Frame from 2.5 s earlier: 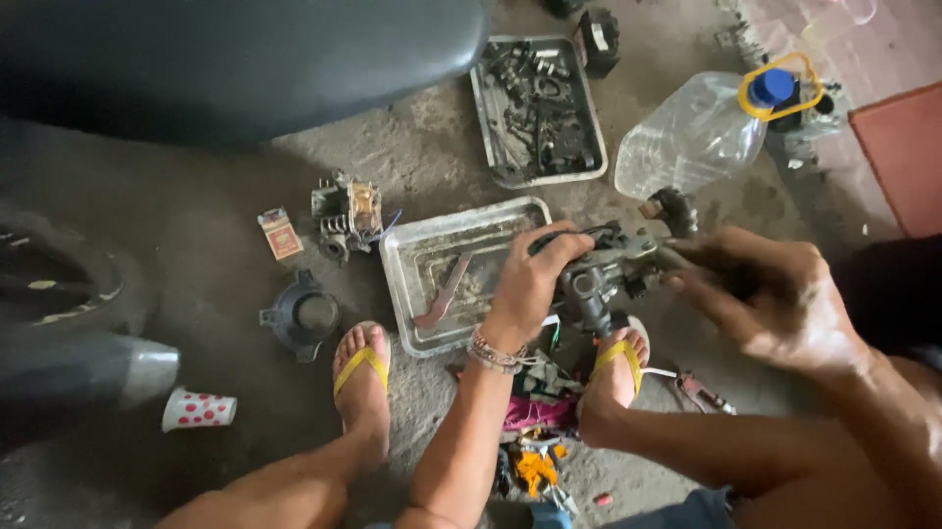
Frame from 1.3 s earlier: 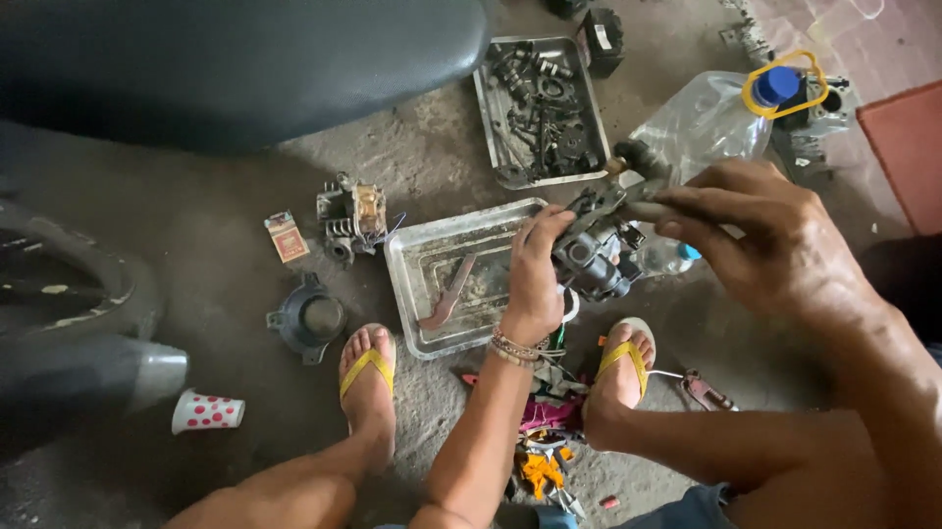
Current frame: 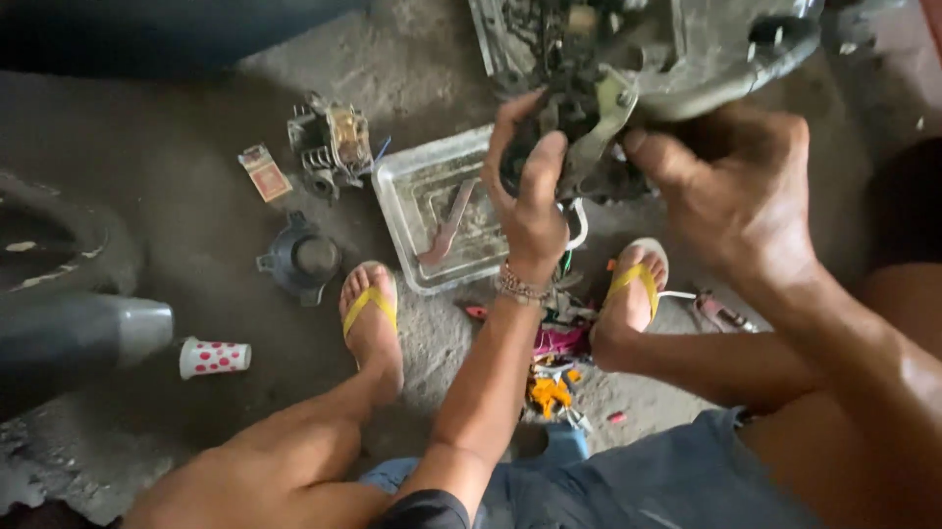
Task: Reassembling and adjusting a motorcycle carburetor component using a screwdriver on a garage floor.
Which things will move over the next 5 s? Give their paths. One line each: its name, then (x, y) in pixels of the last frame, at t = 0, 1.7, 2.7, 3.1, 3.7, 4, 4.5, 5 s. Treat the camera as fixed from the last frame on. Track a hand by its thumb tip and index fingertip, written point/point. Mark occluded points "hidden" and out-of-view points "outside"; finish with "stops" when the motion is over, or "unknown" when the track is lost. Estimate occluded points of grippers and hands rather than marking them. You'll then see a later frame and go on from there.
metal carburetor assembly with hose: (592, 129) (443, 122) (524, 140) (524, 158) (535, 167) (534, 163) (533, 153) (532, 143)
yellow-black needle-nose pliers: hidden (594, 230) (604, 220) (612, 218) (621, 234) (622, 233) (620, 233) (615, 226)
left hand: (552, 149)/(554, 102) (401, 98)/(414, 95) (498, 122)/(501, 116) (509, 141)/(527, 136) (522, 139)/(534, 141) (523, 135)/(525, 147) (528, 134)/(514, 143) (528, 134)/(490, 119)
right hand: (639, 146)/(648, 135) (594, 285)/(597, 250) (604, 255)/(606, 267) (616, 256)/(609, 251) (629, 276)/(625, 289) (628, 269)/(626, 288) (629, 271)/(618, 278) (624, 251)/(620, 264)

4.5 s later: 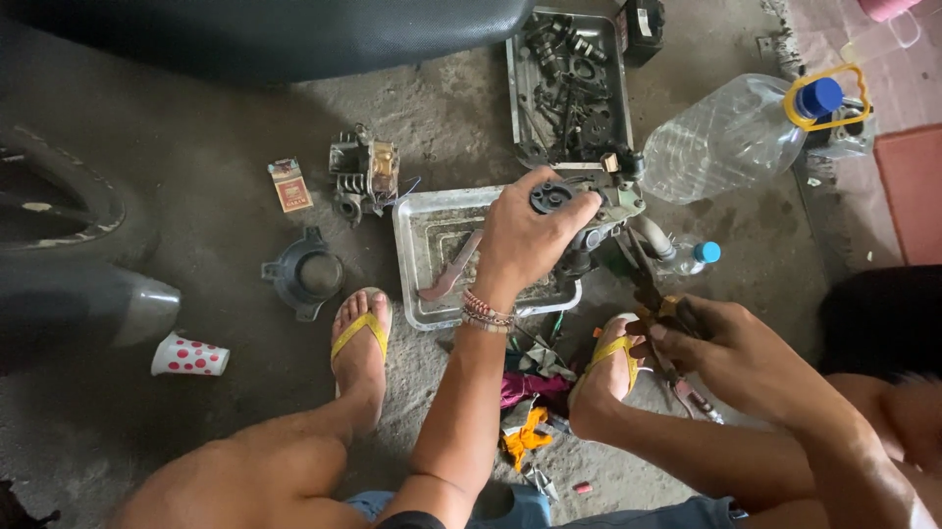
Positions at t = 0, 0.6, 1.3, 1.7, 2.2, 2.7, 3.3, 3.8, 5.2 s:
metal carburetor assembly with hose: (592, 217) (591, 209) (590, 201) (588, 200) (587, 195) (586, 187) (587, 183) (584, 177) (595, 178)
yellow-black needle-nose pliers: (653, 301) (648, 295) (641, 291) (636, 290) (634, 287) (634, 283) (633, 283) (631, 282) (650, 265)
left hand: (594, 201)/(573, 206) (596, 201)/(549, 182) (590, 198)/(564, 207) (585, 200)/(565, 202) (590, 199)/(564, 192) (590, 194)/(566, 187) (589, 189)/(571, 179) (584, 188)/(567, 175) (561, 189)/(582, 189)
right hand: (660, 336)/(645, 342) (656, 318)/(647, 330) (644, 316)/(652, 318) (621, 310)/(649, 319) (622, 300)/(645, 313) (615, 299)/(632, 311) (621, 282)/(629, 309) (631, 280)/(634, 315) (668, 289)/(643, 300)

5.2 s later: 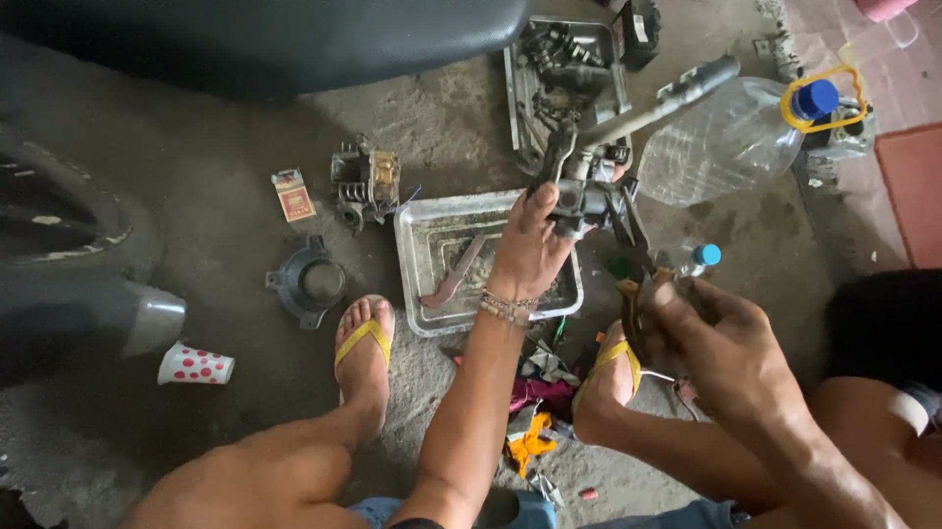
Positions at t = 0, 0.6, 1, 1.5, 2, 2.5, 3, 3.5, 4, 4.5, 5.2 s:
metal carburetor assembly with hose: (589, 188) (588, 185) (602, 198) (619, 204) (623, 204) (635, 216) (641, 223) (646, 227) (646, 226) (642, 226) (628, 203)
yellow-black needle-nose pliers: (645, 272) (632, 287) (627, 285) (627, 285) (624, 296) (624, 295) (624, 294) (626, 294) (631, 295) stops
left hand: (556, 200)/(577, 199) (576, 213)/(575, 179) (574, 237)/(586, 218) (581, 232)/(595, 196) (583, 235)/(596, 181) (598, 246)/(603, 212) (603, 245)/(604, 220) (601, 244)/(608, 223) (604, 242)/(607, 221) (602, 239)/(606, 215) (603, 258)/(607, 168)
right hand: (663, 295)/(640, 306) (636, 306)/(615, 322) (634, 298)/(610, 321) (625, 318)/(613, 330) (636, 309)/(614, 334) (634, 308)/(608, 315) (615, 300)/(612, 319) (628, 284)/(627, 326) (630, 284)/(631, 326) (640, 289)/(637, 337) (650, 310)/(604, 338)

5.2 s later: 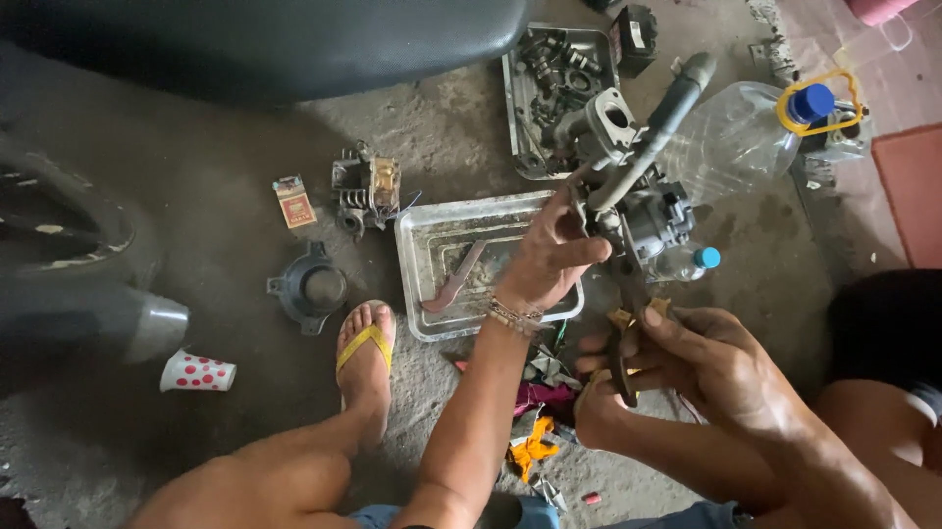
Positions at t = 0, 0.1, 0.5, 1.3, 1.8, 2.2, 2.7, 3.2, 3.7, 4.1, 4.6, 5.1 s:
metal carburetor assembly with hose: (633, 203) (634, 202) (638, 205) (627, 199) (618, 195) (611, 190) (610, 182) (656, 194) (698, 214) (691, 211) (608, 209) (571, 202)
yellow-black needle-nose pliers: (636, 301) (636, 305) (634, 309) (620, 315) (629, 303) (701, 272) (673, 285) (761, 246) (746, 257) (743, 258) (710, 279) (618, 323)
left hand: (608, 258)/(612, 167) (611, 261)/(613, 161) (610, 267)/(612, 162) (601, 264)/(592, 158) (595, 258)/(589, 162) (598, 244)/(586, 154) (596, 227)/(579, 142) (608, 212)/(614, 162) (672, 252)/(665, 178) (681, 277)/(695, 248) (563, 210)/(580, 193) (513, 213)/(551, 177)
right hand: (655, 311)/(608, 339) (654, 315)/(611, 349) (652, 328)/(607, 345) (629, 334)/(580, 353) (628, 352)/(610, 368) (672, 300)/(689, 293) (671, 310)/(671, 322) (688, 300)/(744, 274) (712, 282)/(777, 277) (721, 279)/(779, 293) (690, 323)/(690, 307) (615, 377)/(613, 358)

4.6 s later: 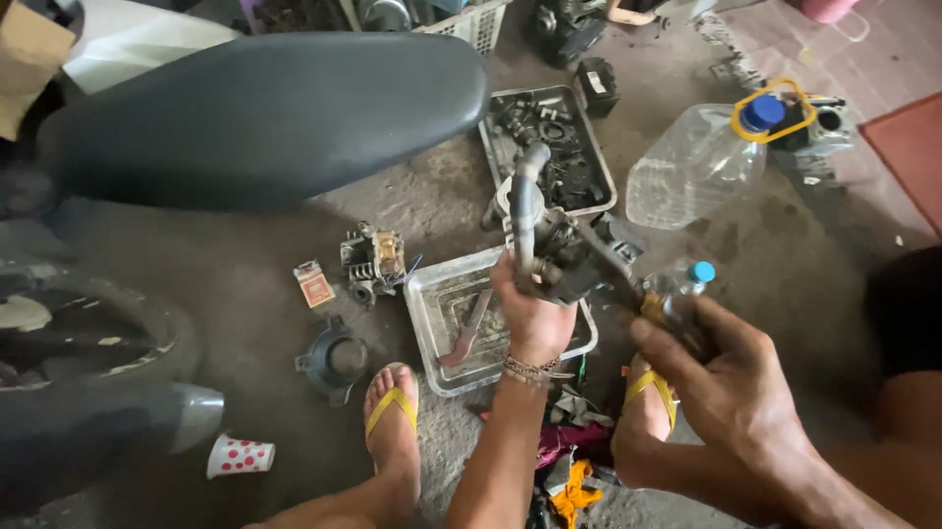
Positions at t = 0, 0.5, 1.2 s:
metal carburetor assembly with hose: (562, 250) (524, 252) (537, 261)
yellow-black needle-nose pliers: (651, 298) (584, 353) (577, 353)
left hand: (523, 259)/(534, 242) (477, 271)/(502, 234) (482, 273)/(517, 217)
right hand: (641, 342)/(641, 327) (590, 405)/(587, 387) (584, 416)/(596, 406)

